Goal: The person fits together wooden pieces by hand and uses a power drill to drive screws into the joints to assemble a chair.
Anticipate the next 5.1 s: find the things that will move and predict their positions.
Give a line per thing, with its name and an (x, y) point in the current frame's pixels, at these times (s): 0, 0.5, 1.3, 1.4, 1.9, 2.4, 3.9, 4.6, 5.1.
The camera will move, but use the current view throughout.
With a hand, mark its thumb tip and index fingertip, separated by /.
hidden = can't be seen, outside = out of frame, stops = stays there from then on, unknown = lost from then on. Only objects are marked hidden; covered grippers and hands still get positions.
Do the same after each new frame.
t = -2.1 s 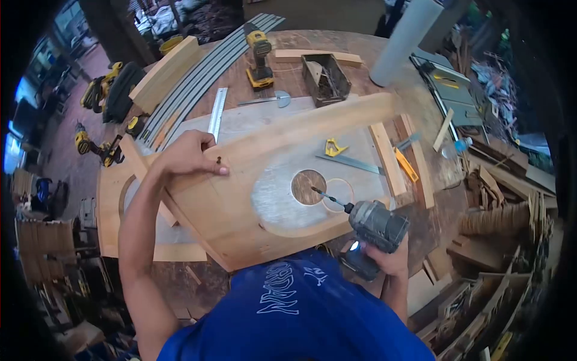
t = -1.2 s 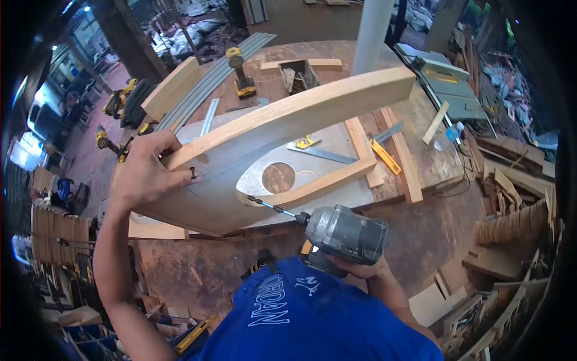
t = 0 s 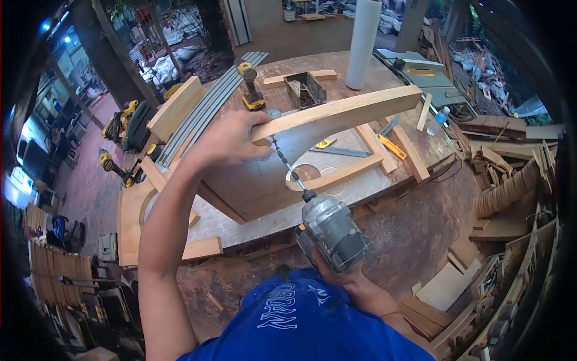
grey cordless impact driver: (332, 235) (326, 237) (326, 235) (327, 236) (325, 238) (336, 236) (323, 246) (319, 255) (316, 253)
flat wooden cross rail: (160, 182) (160, 182) (160, 182) (160, 182) (160, 182) (160, 182) (246, 81) stops
left hand: (266, 152)/(268, 127) (265, 153)/(267, 126) (264, 153)/(266, 127) (264, 152)/(265, 127) (264, 149)/(261, 129) (196, 139)/(191, 120) (245, 99)/(250, 105) (255, 112)/(258, 107) (260, 116)/(262, 111)
right hand: (308, 250)/(316, 232) (301, 246)/(313, 228) (299, 244)/(309, 229) (297, 246)/(308, 230) (298, 245)/(307, 229) (310, 245)/(315, 222) (299, 256)/(320, 223) (289, 262)/(307, 230) (292, 254)/(297, 239)

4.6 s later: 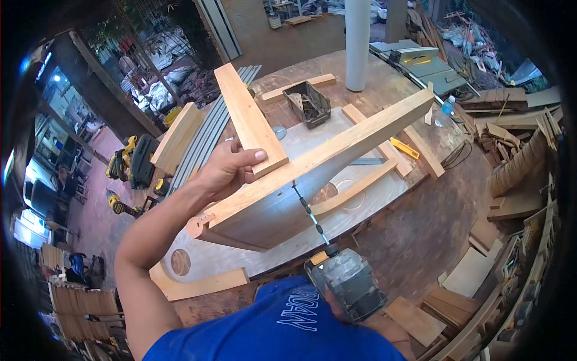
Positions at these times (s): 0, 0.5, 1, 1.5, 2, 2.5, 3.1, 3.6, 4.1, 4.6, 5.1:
left hand: (263, 152)/(265, 141) (271, 159)/(271, 146) (274, 164)/(268, 147) (273, 166)/(266, 153) (272, 166)/(265, 150) (273, 167)/(269, 153) stops
right hand: (320, 293)/(335, 261) (323, 290)/(326, 272) (320, 291)/(337, 262) (319, 295)/(347, 256) (319, 293)/(347, 255) (320, 293)/(348, 254) (321, 292)/(348, 254) (320, 289)/(348, 250) (324, 288)/(338, 257) (325, 283)/(342, 254) (325, 277)/(340, 247)

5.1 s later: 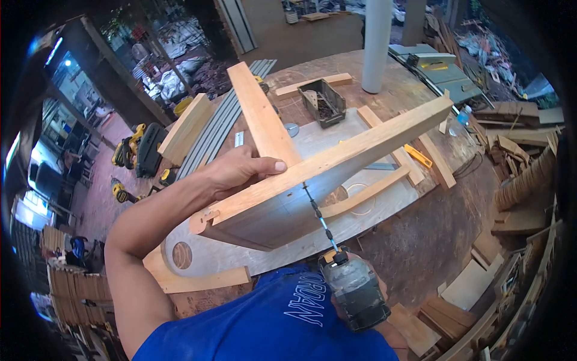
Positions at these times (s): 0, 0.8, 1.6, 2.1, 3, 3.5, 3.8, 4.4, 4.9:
wooden chair side panel with U-shaped cutout: (311, 185) (311, 185) (311, 185) (311, 185) (312, 184) (313, 188) (306, 175) (315, 187) (320, 190)
grey cordless impact driver: (355, 290) (354, 291) (351, 288) (352, 284) (353, 270) (356, 275) (353, 274) (367, 279) (367, 279)
left hand: (285, 165)/(284, 156) (285, 167)/(284, 159) (288, 166)/(288, 162) (286, 166)/(288, 164) (286, 163)/(284, 161) (272, 155)/(284, 151) (258, 117)/(276, 116) (264, 127)/(284, 122) (263, 127)/(282, 118)
right hand: (331, 286)/(349, 257) (335, 293)/(348, 267) (342, 280)/(352, 262) (338, 276)/(347, 253) (339, 263)/(351, 237) (346, 264)/(355, 243) (346, 262)/(354, 242) (350, 267)/(357, 248) (351, 271)/(361, 250)

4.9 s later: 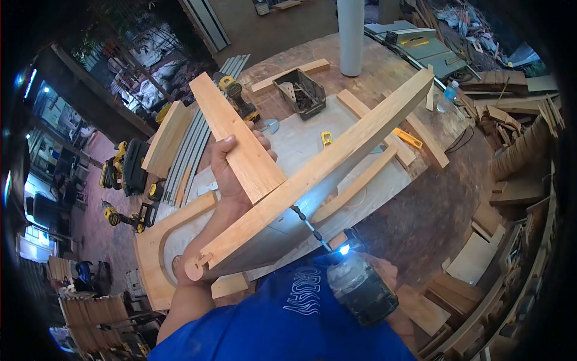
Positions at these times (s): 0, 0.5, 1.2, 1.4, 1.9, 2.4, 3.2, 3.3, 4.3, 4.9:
wooden chair side panel with U-shaped cutout: (302, 197) (302, 198) (302, 197) (302, 197) (305, 201) (304, 197) (300, 200) (297, 199) (305, 171) (326, 164)
grey cordless impact driver: (362, 284) (361, 287) (365, 282) (365, 280) (370, 282) (374, 280) (365, 285) (363, 281) (462, 199) (444, 119)
flat wooden cross rail: (236, 135) (234, 139) (231, 140) (232, 142) (231, 146) (229, 145) (223, 147) (222, 146) (233, 129) (234, 116)
left hand: (231, 140)/(251, 124) (227, 142)/(249, 125) (224, 146)/(246, 128) (226, 149)/(249, 129) (226, 151)/(246, 133) (234, 149)/(252, 138) (230, 151)/(246, 142) (229, 154)/(253, 149) (242, 190)/(240, 187) (260, 188)/(247, 200)
right hand: (344, 277)/(352, 255) (339, 286)/(346, 258) (340, 282)/(347, 251) (340, 280)/(348, 249) (344, 275)/(351, 252) (347, 268)/(352, 251) (342, 272)/(343, 251) (337, 274)/(340, 251) (453, 191)/(463, 181) (443, 110)/(445, 107)

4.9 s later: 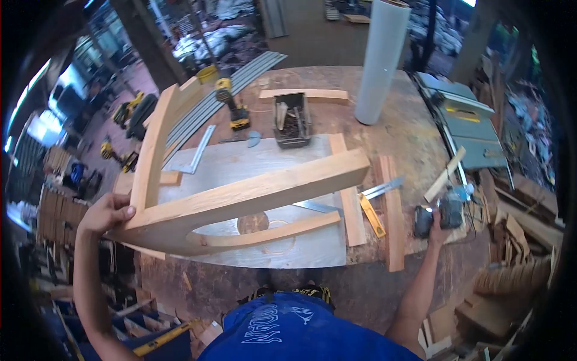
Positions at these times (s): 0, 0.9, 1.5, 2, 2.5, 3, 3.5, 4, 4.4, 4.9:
wooden chair side panel with U-shaped cutout: (216, 215) (158, 240) (164, 237) (162, 239) (177, 230) (216, 217) (175, 234) (177, 243) (181, 242) (184, 232)
grey cordless impact driver: (439, 217) (431, 219) (419, 222) stops
flat wooden cross rail: (153, 146) (127, 175) (138, 166) (138, 167) (138, 166) (144, 154) (134, 164) (137, 167) (140, 166) (142, 162)
flat wooden rail: (348, 194) (348, 194) (348, 194) (348, 194) (348, 194) (350, 186) (298, 177) (225, 223) (227, 230) (217, 214)
left hand: (135, 212)/(141, 211) (132, 225)/(144, 219) (133, 224)/(145, 221) (132, 225)/(142, 219) (134, 215)/(147, 208) (153, 243)/(128, 200) (154, 247)/(124, 221) (157, 253)/(128, 233) (157, 252)/(126, 231) (158, 245)/(128, 223)
right hand: (437, 210)/(444, 208) (123, 161)/(165, 138) (137, 169)/(155, 158) (134, 169)/(153, 162) (295, 267)/(300, 256) (343, 190)/(353, 172) (302, 194)/(301, 181) (223, 219)/(214, 231) (213, 239)/(201, 231) (206, 223)/(190, 229)

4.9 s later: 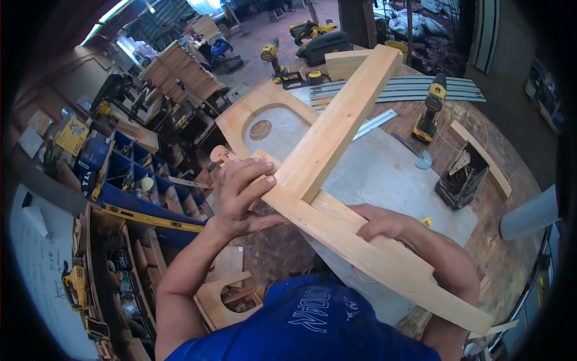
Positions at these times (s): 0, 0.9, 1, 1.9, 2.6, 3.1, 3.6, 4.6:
wooden chair side panel with U-shaped cutout: (334, 239) (321, 233) (315, 231) (264, 211) (260, 218) (262, 220) (263, 220) (285, 219)
flat wooden cross rail: (341, 124) (327, 122) (321, 121) (290, 114) (285, 123) (288, 123) (290, 122) (306, 132)
flat wooden rail: (370, 236) (405, 252) (396, 289) (205, 188) (211, 200) (218, 205) (224, 203) outside
left hand: (288, 219)/(275, 180) (272, 211)/(270, 173) (262, 207)/(268, 166) (238, 189)/(234, 161) (236, 192)/(230, 166) (237, 193)/(231, 168) (237, 192)/(232, 166) (243, 187)/(259, 150)
right hand: (358, 243)/(328, 220) (399, 286)/(420, 254) (394, 315)/(416, 286) (296, 267)/(268, 188) (297, 261)/(268, 188) (297, 264)/(274, 191) (296, 259)/(280, 190) outside

